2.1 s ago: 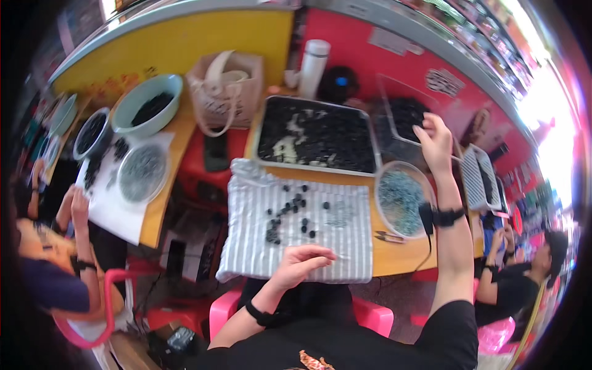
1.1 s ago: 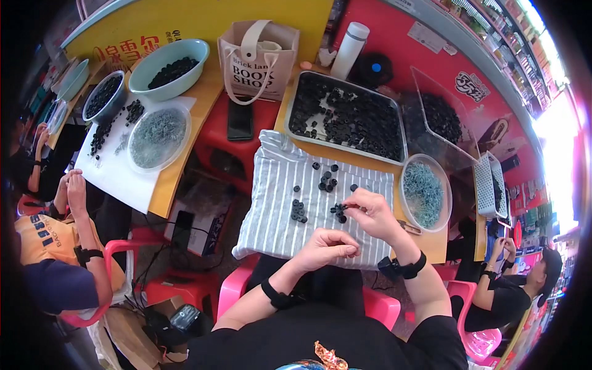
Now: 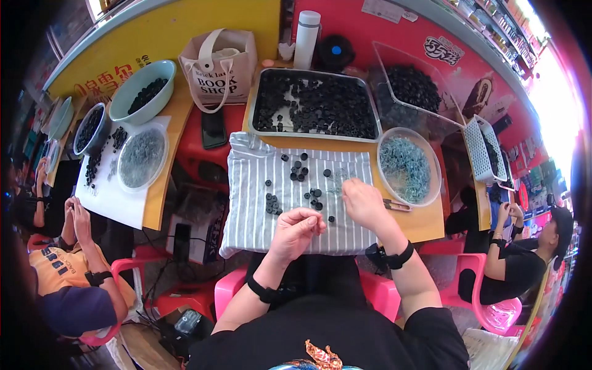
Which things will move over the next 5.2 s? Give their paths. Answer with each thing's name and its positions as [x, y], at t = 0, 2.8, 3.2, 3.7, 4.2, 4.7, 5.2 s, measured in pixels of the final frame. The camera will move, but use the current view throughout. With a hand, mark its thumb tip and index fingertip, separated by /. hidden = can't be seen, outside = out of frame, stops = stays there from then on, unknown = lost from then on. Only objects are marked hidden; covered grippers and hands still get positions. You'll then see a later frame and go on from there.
small black plastic insert: [331, 219] [330, 220] [335, 222] [342, 224] [348, 225] stops
left hand: [310, 220]/[316, 216] [312, 220]/[318, 215] [304, 213]/[310, 209] [309, 207]/[316, 195] [309, 209]/[316, 198] [304, 219]/[309, 209] [315, 220]/[320, 208]
right hand: [345, 196]/[348, 194] [340, 225]/[334, 220] [334, 228]/[329, 220] [352, 228]/[351, 223] [350, 236]/[357, 230] [347, 229]/[347, 228] [348, 227]/[349, 222]

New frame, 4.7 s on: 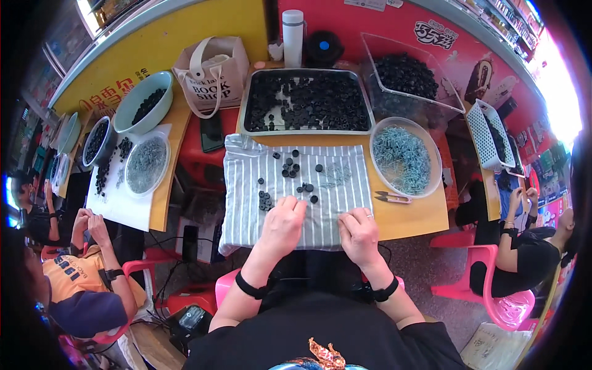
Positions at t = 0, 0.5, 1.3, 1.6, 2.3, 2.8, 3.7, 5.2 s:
small black plastic insert: [344, 218] [345, 217] [331, 218] hidden hidden hidden hidden hidden
round black plastic cap: hidden [310, 212] [325, 216] [325, 217] [324, 216] [324, 216] [324, 218] hidden
left hand: [300, 215]/[304, 205] [310, 215]/[314, 204] [319, 222]/[322, 209] [321, 224]/[323, 211] [316, 217]/[322, 209] [317, 219]/[323, 210] [320, 225]/[328, 212] [324, 222]/[330, 223]
right hand: [344, 224]/[343, 223] [344, 221]/[345, 217] [332, 223]/[335, 218] [331, 223]/[333, 218] [327, 225]/[332, 220] [326, 223]/[330, 219] [323, 222]/[330, 218] [326, 172]/[322, 166]

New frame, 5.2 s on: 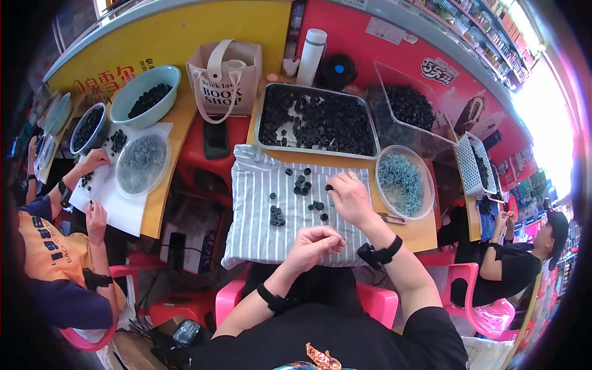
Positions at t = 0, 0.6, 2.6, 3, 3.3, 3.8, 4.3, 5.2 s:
small black plastic insert: [328, 188] [335, 231] [338, 235] stops
left hand: [333, 239]/[339, 240] [330, 231]/[336, 219] unknown
right hand: [334, 192]/[331, 186] [341, 235]/[342, 232] [344, 216]/[342, 212] [346, 216]/[345, 211] [343, 215]/[342, 211] [346, 217]/[345, 209] stops

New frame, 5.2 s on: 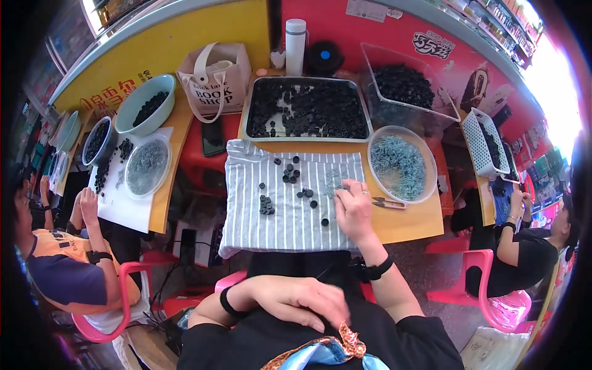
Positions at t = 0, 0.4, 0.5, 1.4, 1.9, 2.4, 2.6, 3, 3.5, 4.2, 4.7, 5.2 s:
left hand: [321, 329]/[343, 325] [309, 347]/[332, 354] [301, 351]/[320, 356] unknown
right hand: [339, 200]/[338, 194] [344, 203]/[341, 195] [342, 203]/[339, 195] [346, 202]/[343, 196] [343, 203]/[340, 195] [342, 201]/[338, 195] [345, 203]/[342, 197] [342, 192]/[340, 188] [342, 199]/[342, 197] [343, 201]/[342, 198] [328, 216]/[331, 213] [321, 221]/[323, 219]

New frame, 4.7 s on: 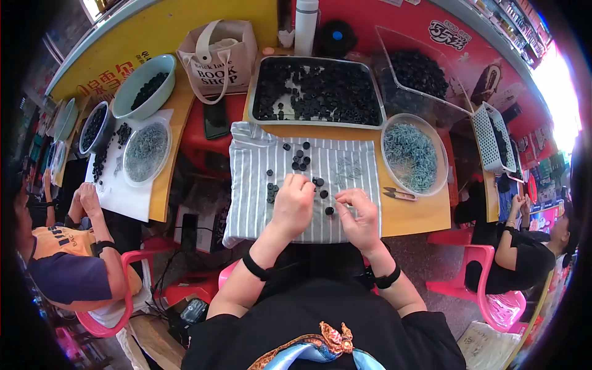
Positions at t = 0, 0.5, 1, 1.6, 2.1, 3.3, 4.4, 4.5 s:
small black plastic insert: [329, 211] [329, 211] [330, 211] [327, 217] [350, 204] [342, 206] hidden hidden
left hand: [311, 192]/[311, 188] [313, 203]/[316, 195] [317, 211]/[319, 202] [320, 212]/[325, 195] [328, 219]/[333, 208] [321, 209]/[325, 198] stops
right hand: [339, 206]/[342, 202] [332, 212]/[335, 210] [331, 217]/[335, 215] [329, 222]/[328, 211] [350, 207]/[352, 200] [342, 212]/[344, 202] [329, 215]/[335, 213] [329, 215]/[335, 213]

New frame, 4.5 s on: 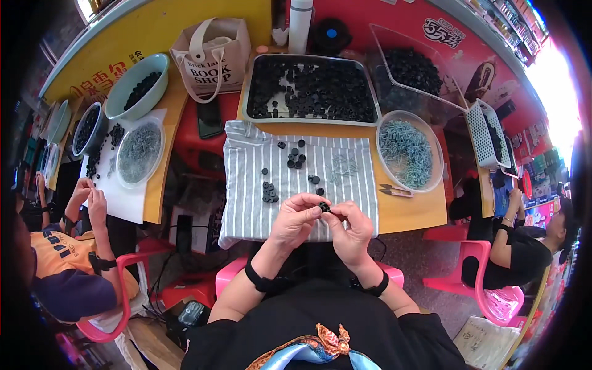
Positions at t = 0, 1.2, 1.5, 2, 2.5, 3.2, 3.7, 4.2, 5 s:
round black plastic cap: hidden hidden hidden hidden hidden hidden [316, 167] [327, 207] [334, 227]
left hand: [317, 210]/[320, 199] [316, 210]/[320, 202] [316, 207]/[320, 200] [313, 209]/[320, 197] [316, 207]/[318, 188] [321, 206]/[330, 198] [315, 199]/[326, 194] [320, 209]/[324, 200] [329, 231]/[334, 224]
right hand: [326, 214]/[332, 211] [321, 215]/[328, 215] [320, 212]/[327, 212] [319, 206]/[329, 204] [324, 202]/[328, 192] [340, 148]/[337, 140] [324, 174]/[320, 168] [347, 194]/[346, 190] [332, 180]/[331, 179]

